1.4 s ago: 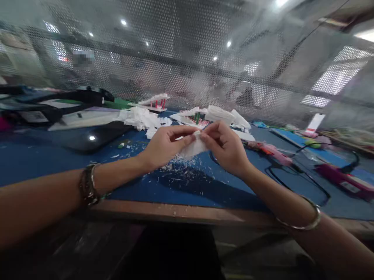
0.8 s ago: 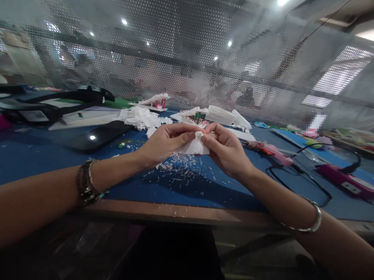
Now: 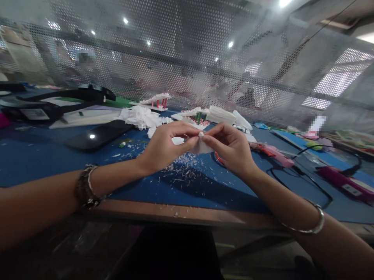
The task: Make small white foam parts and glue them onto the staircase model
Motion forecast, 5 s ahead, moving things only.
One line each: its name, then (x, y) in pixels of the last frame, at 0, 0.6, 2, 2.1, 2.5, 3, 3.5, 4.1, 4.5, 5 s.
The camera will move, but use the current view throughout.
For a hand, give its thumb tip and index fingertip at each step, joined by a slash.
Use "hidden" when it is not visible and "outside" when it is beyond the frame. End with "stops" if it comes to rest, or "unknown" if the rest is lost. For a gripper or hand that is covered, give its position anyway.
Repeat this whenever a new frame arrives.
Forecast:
small white foam piece: (201, 143) (201, 145) (204, 156) (204, 155) (199, 153) (200, 145) (198, 143) (199, 144) (198, 151) (199, 154)
left hand: (198, 140)/(204, 139) (206, 142)/(200, 140) (203, 147)/(201, 148) (203, 147)/(203, 147) (204, 146)/(203, 143) (201, 140)/(206, 138) (200, 138)/(199, 136) (203, 139)/(204, 139) (202, 141)/(202, 143) (204, 144)/(205, 148)
right hand: (202, 138)/(207, 140) (196, 149)/(196, 134) (202, 145)/(203, 148) (201, 144)/(205, 146) (202, 140)/(208, 145) (205, 137)/(208, 140) (202, 141)/(205, 141) (204, 140)/(207, 138) (204, 145)/(197, 144) (205, 146)/(202, 147)

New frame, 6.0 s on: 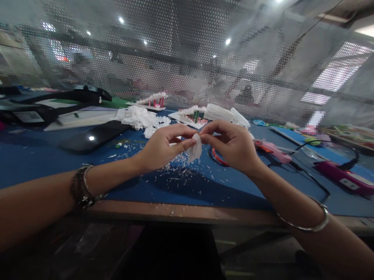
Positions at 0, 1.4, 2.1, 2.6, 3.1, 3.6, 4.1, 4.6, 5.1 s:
small white foam piece: (196, 147) (193, 147) (189, 140) (191, 139) (191, 138) (190, 138) (189, 136) (187, 139) (191, 148)
pink hot glue gun: (272, 150) (271, 149) (241, 111) (227, 114) (226, 117) (226, 117) (227, 115) (255, 122) (279, 148)
left hand: (196, 142)/(203, 139) (192, 144)/(193, 141) (189, 140)/(189, 137) (188, 140)/(191, 137) (188, 140)/(191, 137) (188, 139)/(190, 137) (188, 138)/(189, 136) (188, 135)/(188, 133) (194, 141)/(194, 140)
right hand: (200, 137)/(200, 139) (272, 150)/(283, 157) (236, 126)/(248, 123) (228, 129)/(233, 123) (228, 131)/(230, 126) (230, 131)/(235, 131) (230, 130)/(238, 131) (251, 132)/(250, 135) unknown

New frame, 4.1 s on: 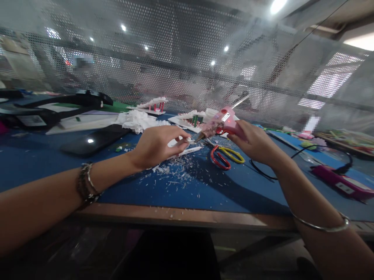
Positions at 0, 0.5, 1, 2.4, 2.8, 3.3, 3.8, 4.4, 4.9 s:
small white foam piece: (188, 141) (186, 143) (190, 152) (197, 153) (197, 153) (198, 157) (194, 154) (192, 152) (194, 156)
pink hot glue gun: (222, 124) (249, 128) (272, 154) stops
left hand: (187, 143)/(188, 140) (187, 139)/(187, 138) (192, 145)/(192, 144) (194, 152)/(203, 138) (192, 154)/(203, 140) (193, 156)/(202, 153) (195, 151)/(194, 141) (194, 150)/(192, 140) (195, 152)/(196, 139)
right hand: (227, 135)/(235, 135) (248, 137)/(247, 140) unknown

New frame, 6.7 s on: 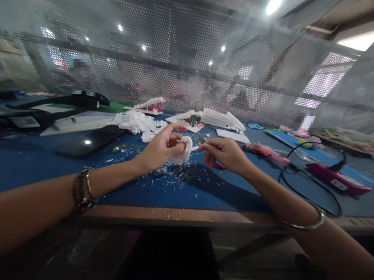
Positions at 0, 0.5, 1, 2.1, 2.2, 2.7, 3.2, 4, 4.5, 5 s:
small white foam piece: (185, 149) (190, 147) (192, 148) (191, 147) (191, 146) (194, 150) (195, 152) (195, 151) (195, 158) (196, 164)
left hand: (188, 145)/(187, 132) (193, 148)/(187, 141) (196, 149)/(188, 147) (196, 151)/(190, 147) (197, 152)/(191, 147) (197, 152)/(199, 148) (196, 152)/(202, 158) (197, 149)/(198, 156) (196, 155)/(197, 163) (199, 160)/(202, 171)
right hand: (202, 146)/(200, 155) (192, 153)/(197, 157) (191, 156)/(199, 158) (200, 152)/(200, 154) (201, 151)/(201, 153) (202, 145)/(204, 149) (199, 150)/(204, 152) (204, 146)/(200, 142) (195, 159)/(190, 152) (202, 164)/(190, 158)

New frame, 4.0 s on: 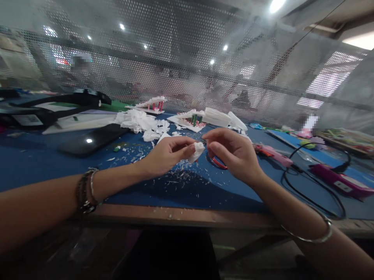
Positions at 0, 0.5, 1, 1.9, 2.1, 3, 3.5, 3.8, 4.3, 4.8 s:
small white foam piece: (197, 151) (198, 158) (198, 163) (188, 151) (184, 148) (189, 144) (189, 145) (189, 145) (191, 155) (193, 161)
left hand: (199, 149)/(200, 155) (199, 154)/(199, 163) (202, 160)/(205, 171) (194, 145)/(192, 158) (192, 146)/(187, 155) (193, 149)/(197, 148) (193, 149)/(196, 149) (195, 151)/(196, 150) (198, 158)/(193, 173) (205, 168)/(193, 184)
right hand: (207, 145)/(202, 142) (197, 158)/(193, 152) (205, 164)/(193, 158) (209, 138)/(212, 151) (204, 146)/(209, 154) (204, 147)/(210, 156) (204, 150)/(200, 157) (207, 153)/(195, 142) (190, 155)/(188, 155) (194, 158)/(185, 158)

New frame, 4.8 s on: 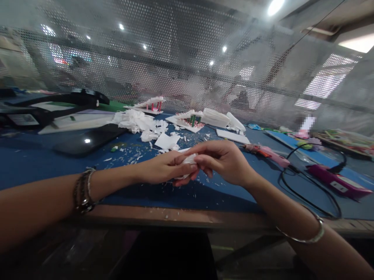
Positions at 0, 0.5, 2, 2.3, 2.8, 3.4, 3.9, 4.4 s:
left hand: (201, 168)/(189, 185) (201, 173)/(188, 184) (193, 166)/(180, 174) (187, 177)/(179, 175) (185, 180)/(175, 173) (188, 169)/(173, 169) (189, 170)/(173, 169) (193, 162)/(187, 175)
right hand: (191, 158)/(182, 159) (194, 150)/(188, 161) (193, 158)/(186, 154) (190, 175)/(188, 168) (188, 180)/(191, 168) (188, 169)/(186, 165) (189, 168)/(188, 167) (192, 168)/(187, 151)

